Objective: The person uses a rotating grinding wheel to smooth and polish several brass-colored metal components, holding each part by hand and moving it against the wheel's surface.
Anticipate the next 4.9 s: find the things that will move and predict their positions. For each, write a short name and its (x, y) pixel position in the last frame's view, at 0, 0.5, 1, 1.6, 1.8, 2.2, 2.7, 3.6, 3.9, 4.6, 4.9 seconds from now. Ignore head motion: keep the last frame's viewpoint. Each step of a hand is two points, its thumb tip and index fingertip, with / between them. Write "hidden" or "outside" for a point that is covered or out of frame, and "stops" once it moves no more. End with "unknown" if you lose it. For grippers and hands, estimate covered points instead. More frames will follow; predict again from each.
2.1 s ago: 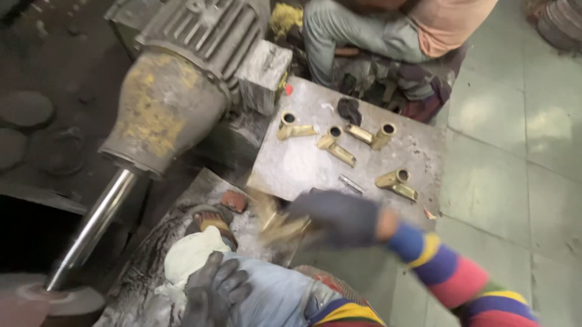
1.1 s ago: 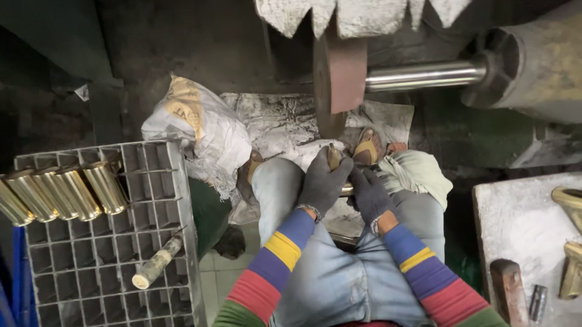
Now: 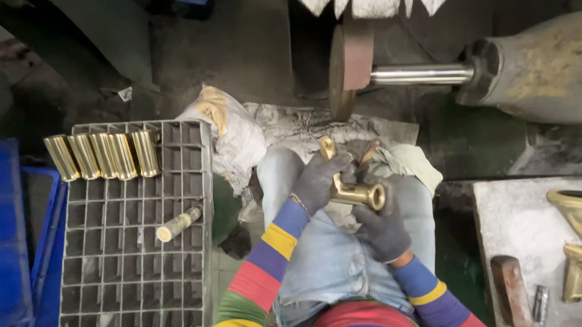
brass faucet body: (346, 188) (356, 168) (363, 154) (359, 146) (351, 149) (349, 202) (346, 200) (350, 157) (352, 155) (358, 156) (353, 155)
left hand: (345, 162)/(348, 164) (334, 146)/(351, 147) (344, 137)/(363, 137) (338, 133)/(356, 136) (329, 132)/(351, 136) (317, 180)/(322, 171) (328, 172)/(334, 160) (346, 148)/(349, 144) (348, 160)/(345, 139) (348, 156)/(343, 137) (346, 154)/(341, 139)
right hand: (355, 215)/(350, 206) (346, 170)/(361, 161) (342, 153)/(359, 146) (337, 149)/(355, 138) (335, 154)/(352, 141) (339, 220)/(351, 199) (353, 220)/(368, 192) (363, 161)/(365, 144) (364, 160)/(365, 145) (370, 167)/(380, 141) (372, 162)/(381, 139)

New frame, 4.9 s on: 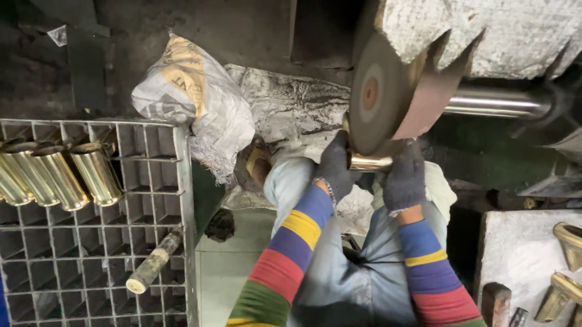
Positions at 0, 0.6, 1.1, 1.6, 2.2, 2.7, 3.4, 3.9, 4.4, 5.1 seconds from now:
brass faucet body: (368, 161) (350, 183) (367, 241) (365, 236) (366, 168) (365, 168) (369, 267) (362, 262) (350, 259) (349, 164)
left hand: (365, 163)/(360, 143) (346, 181)/(343, 169) (337, 218)/(354, 199) (336, 208)/(350, 190) (364, 166)/(362, 153) (352, 171)/(354, 156) (345, 225)/(378, 232) (349, 228)/(375, 221) (342, 219)/(360, 224) (318, 152)/(335, 161)
right hand: (386, 167)/(403, 143) (380, 194)/(377, 173) (398, 262)/(397, 243) (403, 250)/(401, 236) (383, 176)/(388, 155) (394, 177)/(392, 152) (394, 272)/(418, 246) (410, 281)/(426, 229) (415, 245)/(408, 234) (388, 176)/(393, 160)

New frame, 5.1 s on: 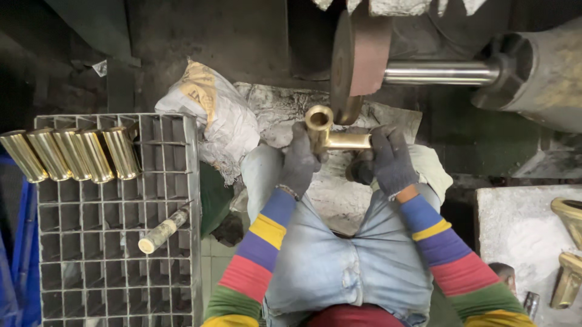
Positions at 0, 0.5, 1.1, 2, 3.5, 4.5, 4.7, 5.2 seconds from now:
brass faucet body: (331, 138) (333, 132) (335, 130) (322, 130) (335, 155) (348, 196) (343, 191) (340, 189)
left hand: (298, 125)/(319, 136) (307, 124)/(306, 118) (318, 127)/(312, 112) (312, 128)/(302, 116) (310, 161)/(310, 146) (328, 196)/(321, 193) (318, 189)/(318, 193) (310, 180)/(314, 189)
right hand: (371, 148)/(372, 132) (366, 143)/(370, 126) (367, 140)/(372, 125) (358, 135)/(362, 123) (392, 136)/(382, 137) (405, 158)/(375, 155) (366, 204)/(351, 184) (352, 206)/(353, 193)

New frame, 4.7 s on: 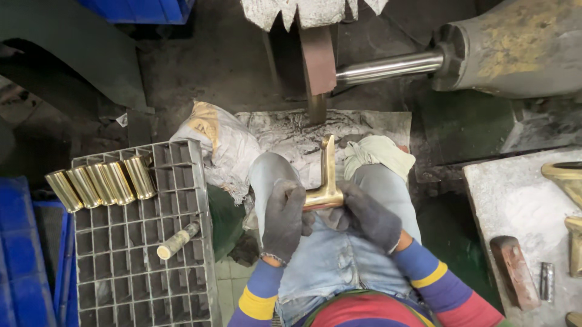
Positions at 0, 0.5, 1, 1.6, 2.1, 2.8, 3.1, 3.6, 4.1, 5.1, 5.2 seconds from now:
brass faucet body: (325, 191) (324, 192) (324, 169) (327, 152) (321, 149) (335, 200) (339, 213) (337, 214) (323, 155) (357, 194) (355, 190)
left hand: (300, 189)/(302, 194) (296, 185)/(301, 193) (307, 173)/(306, 166) (300, 140)/(305, 147) (297, 135)/(303, 141) (310, 196)/(312, 187) (312, 212)/(316, 204) (307, 212)/(310, 203) (296, 142)/(291, 129) (320, 203)/(322, 191) (319, 205)/(322, 195)
right hand: (347, 200)/(335, 186) (338, 206)/(338, 196) (333, 178)/(332, 172) (334, 157)/(331, 157) (331, 154)/(331, 158) (347, 217)/(346, 207) (344, 234)/(338, 222) (344, 230)/(338, 216) (334, 166)/(332, 160) (335, 225)/(326, 207) (343, 224)/(328, 205)

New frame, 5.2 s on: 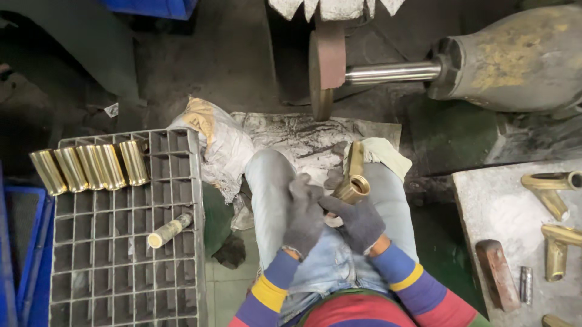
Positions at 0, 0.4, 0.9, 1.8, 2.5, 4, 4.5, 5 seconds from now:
brass faucet body: (351, 184) (338, 180) (338, 167) (344, 162) (341, 158) (343, 158) (315, 177) (323, 192)
left hand: (316, 198)/(319, 188) (302, 145)/(314, 140) (302, 143)/(317, 141) (322, 144)/(323, 140) (309, 136)/(320, 136) (304, 134)/(319, 132) (277, 142)/(290, 139) (273, 147)/(291, 145)
right hand: (338, 217)/(326, 197) (321, 218)/(321, 200) (321, 187)/(326, 172) (325, 180)/(329, 167) (324, 174)/(331, 161) (325, 172)/(329, 161) (313, 199)/(309, 182) (321, 213)/(318, 195)

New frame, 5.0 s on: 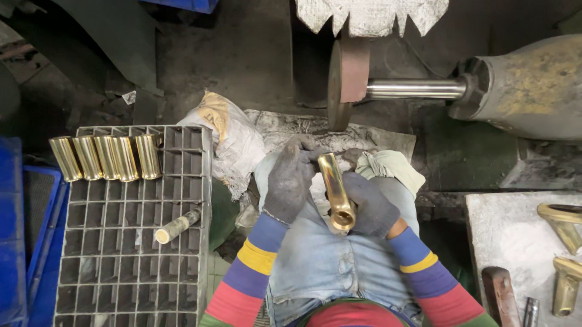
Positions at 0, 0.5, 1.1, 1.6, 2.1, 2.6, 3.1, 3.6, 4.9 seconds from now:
brass faucet body: (336, 195) (343, 159) (340, 150) (337, 146) (339, 138) (338, 170) (337, 179) (324, 148) (320, 148)
left hand: (290, 145)/(308, 145) (275, 162)/(292, 161) (294, 168)/(303, 161) (274, 163)/(286, 151) (291, 144)/(297, 138) (287, 184)/(293, 161) (338, 181)/(331, 168) (310, 156)/(311, 147) (315, 166)/(311, 168)
right hand: (332, 216)/(330, 198) (338, 174)/(343, 159) (334, 158)/(348, 140) (331, 156)/(334, 153) (334, 149)/(341, 151) (337, 189)/(332, 181) (330, 198)/(328, 178) (332, 160)/(344, 150) (332, 156)/(340, 152)

